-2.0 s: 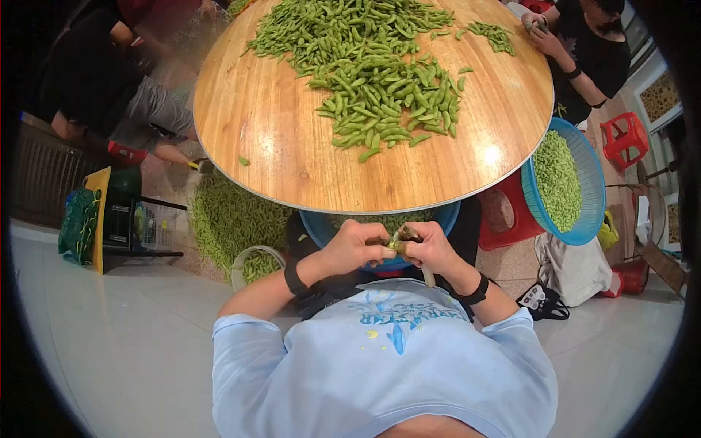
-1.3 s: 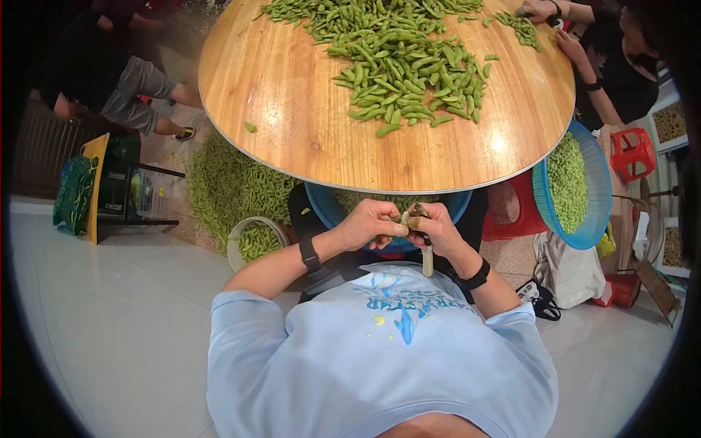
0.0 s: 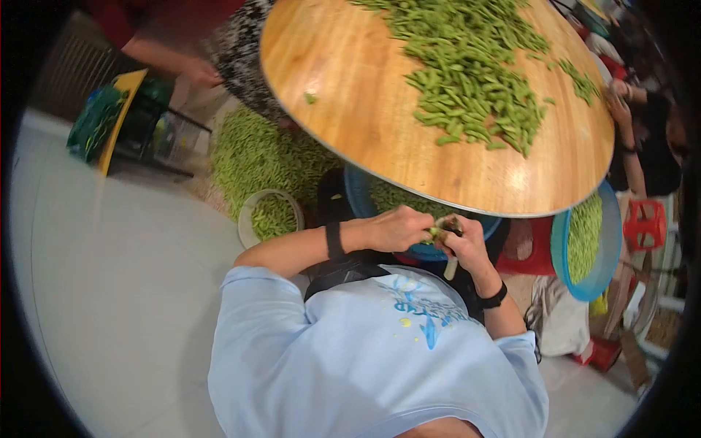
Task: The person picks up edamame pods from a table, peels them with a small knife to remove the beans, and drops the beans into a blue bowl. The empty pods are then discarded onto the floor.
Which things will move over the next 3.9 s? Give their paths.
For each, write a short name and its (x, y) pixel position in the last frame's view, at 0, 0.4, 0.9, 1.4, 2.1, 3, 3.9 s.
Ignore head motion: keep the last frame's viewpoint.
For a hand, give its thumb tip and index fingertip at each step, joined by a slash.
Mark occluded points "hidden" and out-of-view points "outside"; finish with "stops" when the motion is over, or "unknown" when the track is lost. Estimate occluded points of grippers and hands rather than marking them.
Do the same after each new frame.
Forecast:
small knife with cream handle: (452, 261) (445, 265) (440, 259) (445, 237) (408, 238) (433, 259) (464, 259)
green edamame pod: (434, 231) (440, 228) (432, 220) (365, 203) hidden hidden hidden
green edamame pod: (448, 140) (448, 140) (448, 140) (448, 140) (448, 140) (448, 140) (457, 192)
left hand: (427, 237)/(424, 233) (427, 233)/(421, 229) (425, 223)/(422, 221) (366, 207)/(357, 213) (374, 242)/(384, 238) (436, 194)/(440, 186) (456, 202)/(457, 188)
right hand: (442, 233)/(436, 232) (446, 224)/(444, 226) (433, 221)/(430, 224) (440, 241)/(445, 239) (409, 250)/(405, 227) (433, 268)/(439, 257) (473, 212)/(461, 194)

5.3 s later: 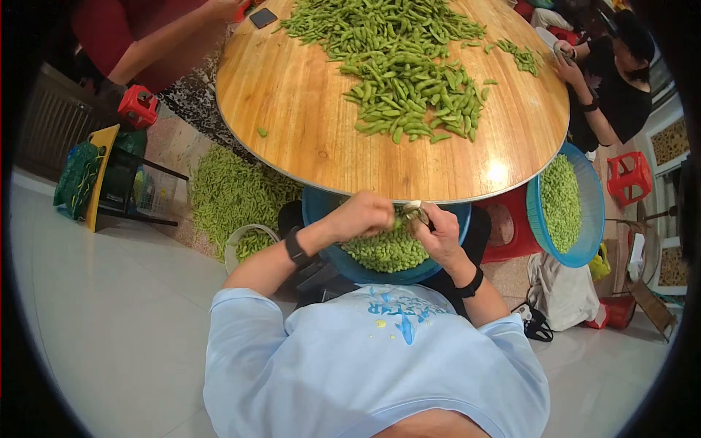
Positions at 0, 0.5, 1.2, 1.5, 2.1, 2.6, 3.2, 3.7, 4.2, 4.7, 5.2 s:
small knife with cream handle: (425, 219) (413, 220) (420, 239) (423, 240) (421, 212) (420, 224) (422, 241) (422, 237) (426, 238) (427, 248) (428, 206)
green edamame pod: hidden (373, 117) (412, 183) (412, 187) (411, 199) (316, 209) hidden hidden hidden hidden hidden
left hand: (389, 212)/(389, 220) (373, 134)/(371, 132) (403, 186)/(403, 184) (405, 192)/(406, 191) (404, 192)/(405, 194) (309, 210)/(306, 206) (360, 125)/(364, 117) (402, 187)/(407, 183) (398, 188)/(399, 188) (410, 191)/(412, 182) (401, 198)/(396, 202)
right hand: (415, 224)/(412, 204) (407, 227)/(402, 208) (418, 198)/(405, 184) (420, 203)/(408, 184) (411, 210)/(412, 187) (406, 228)/(405, 214) (418, 203)/(406, 187) (424, 193)/(410, 177) (422, 195)/(408, 176) (429, 194)/(417, 182) (414, 200)/(414, 184)

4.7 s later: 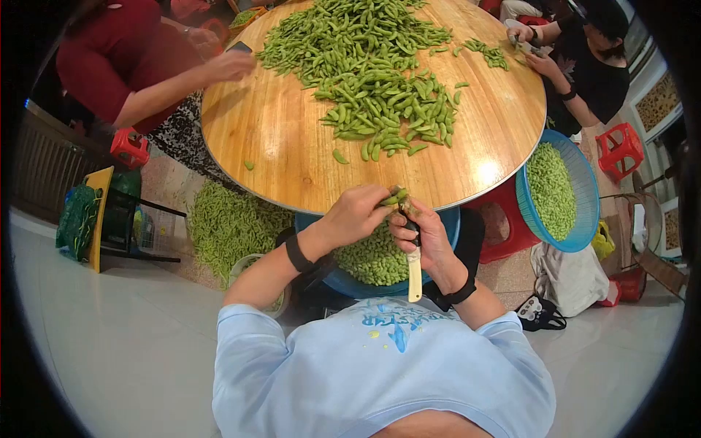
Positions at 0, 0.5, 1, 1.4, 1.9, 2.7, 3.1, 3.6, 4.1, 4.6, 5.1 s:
small knife with cream handle: (414, 257) (411, 217) (397, 232) (393, 243) (402, 247) (408, 248) (407, 248) (408, 248) (411, 249) (412, 254) (406, 250)
green edamame pod: (394, 198) (393, 204) (351, 252) hidden hidden hidden hidden hidden hidden hidden hidden
green edamame pod: (340, 157) (340, 157) (340, 157) (334, 154) (370, 190) (387, 200) (386, 200) (389, 203) (389, 212) (387, 206) (390, 203)
left hand: (390, 205)/(391, 196) (383, 213)/(380, 218) (335, 261)/(332, 258) (340, 158)/(326, 159) (369, 192)/(370, 190) (379, 202)/(384, 199) stops
right hand: (409, 206)/(396, 196) (397, 213)/(395, 197) (393, 238)/(391, 224) (380, 247)/(380, 232) (397, 206)/(384, 194) (399, 211)/(385, 193) (398, 214)/(386, 195) (397, 217)/(384, 195) (399, 221)/(384, 202) (401, 213)/(386, 206) (398, 211)/(390, 209)

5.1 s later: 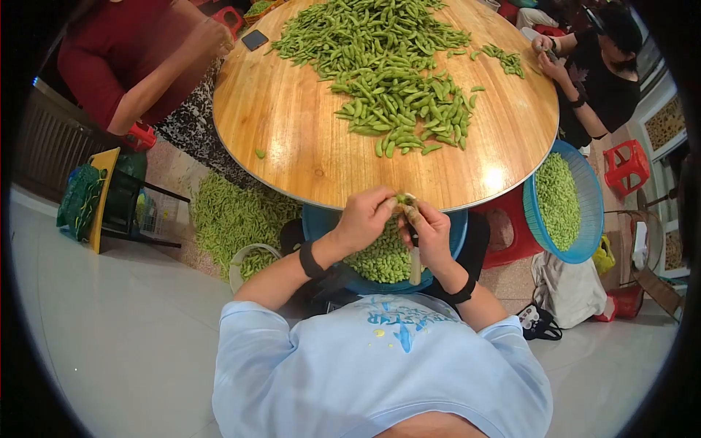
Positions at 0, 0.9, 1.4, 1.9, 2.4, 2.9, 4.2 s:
small knife with cream handle: (415, 249) (413, 214) (414, 234) (428, 245) (420, 246) (424, 245) (419, 262)
green edamame pod: (379, 148) (379, 148) (379, 148) (382, 148) (405, 197) (408, 201) (403, 204)
left hand: (393, 204)/(395, 201) (387, 224)/(392, 217) (307, 223)/(310, 222) (379, 153)/(382, 146) (398, 198)/(398, 198) (400, 200)/(401, 197) (388, 213)/(393, 202)
right hand: (410, 209)/(402, 207) (404, 217)/(410, 211) (400, 240)/(401, 228) (422, 212)/(411, 195) (416, 209)/(402, 191) (416, 212)/(404, 192) (414, 212)/(402, 203)

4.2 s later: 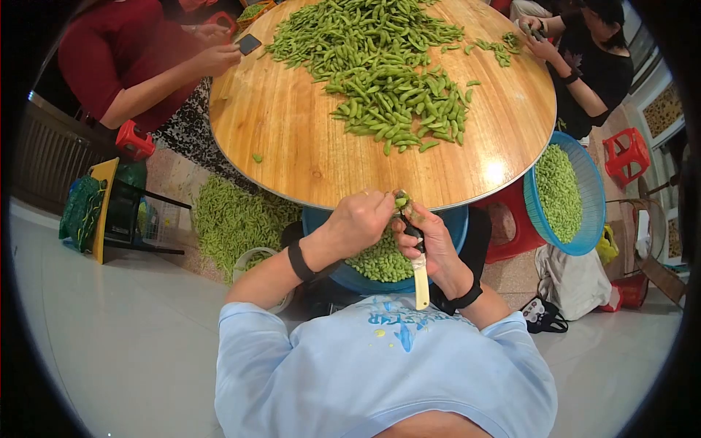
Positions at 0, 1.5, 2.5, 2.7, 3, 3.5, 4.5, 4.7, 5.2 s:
small knife with cream handle: (419, 261) (416, 215) (425, 237) (418, 241) (422, 242) (424, 246) (421, 250) (420, 214) (399, 226)
green edamame pod: hidden hidden (376, 145) (401, 183) (401, 186) (403, 191) (410, 203) (407, 208) hidden
left hand: (387, 212)/(391, 201) (392, 235)/(400, 215) (368, 151)/(368, 147) (392, 188)/(396, 187) (391, 194)/(393, 196) (388, 195)/(394, 195) (401, 207)/(404, 216) (392, 220)/(398, 217) (382, 245)/(383, 242)
right hand: (412, 210)/(400, 202) (406, 219)/(406, 205) (420, 195)/(408, 188) (416, 194)/(404, 192) (414, 197)/(399, 191) (415, 200)/(398, 191) (412, 212)/(407, 196) (411, 214)/(411, 192) (394, 229)/(395, 220)

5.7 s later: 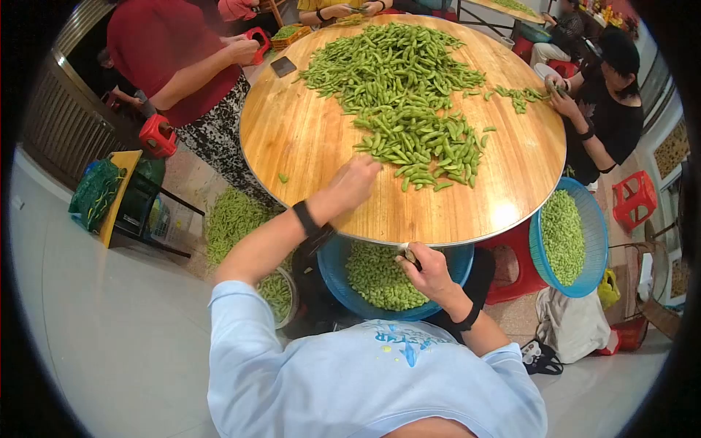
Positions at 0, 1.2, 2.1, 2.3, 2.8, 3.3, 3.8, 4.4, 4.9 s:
small knife with cream handle: (413, 260) (430, 273) (434, 280) (429, 280) (433, 259) (426, 249) (418, 259) (420, 267) (430, 271)
green edamame pod: hidden (423, 217) (421, 225) (417, 224) (423, 226) (410, 247) (405, 257) hidden hidden
handful of edamame pods: hidden (417, 175) (417, 175) (417, 175) (417, 175) (417, 175) (417, 175) (416, 172) (416, 191)
left hand: (371, 175)/(373, 173) (415, 225)/(416, 217) (411, 233)/(411, 226) (408, 231)/(408, 222) (411, 231)/(412, 228) (406, 251)/(406, 244) (399, 267)/(406, 253) (398, 159)/(399, 153) (386, 190)/(389, 182)
right hand: (401, 262)/(405, 251) (434, 231)/(420, 217) (432, 234)/(424, 229) (429, 233)/(421, 229) (422, 235)/(425, 219) (420, 252)/(423, 241) (417, 264)/(419, 249) (409, 268)/(413, 258) (421, 246)/(415, 235)

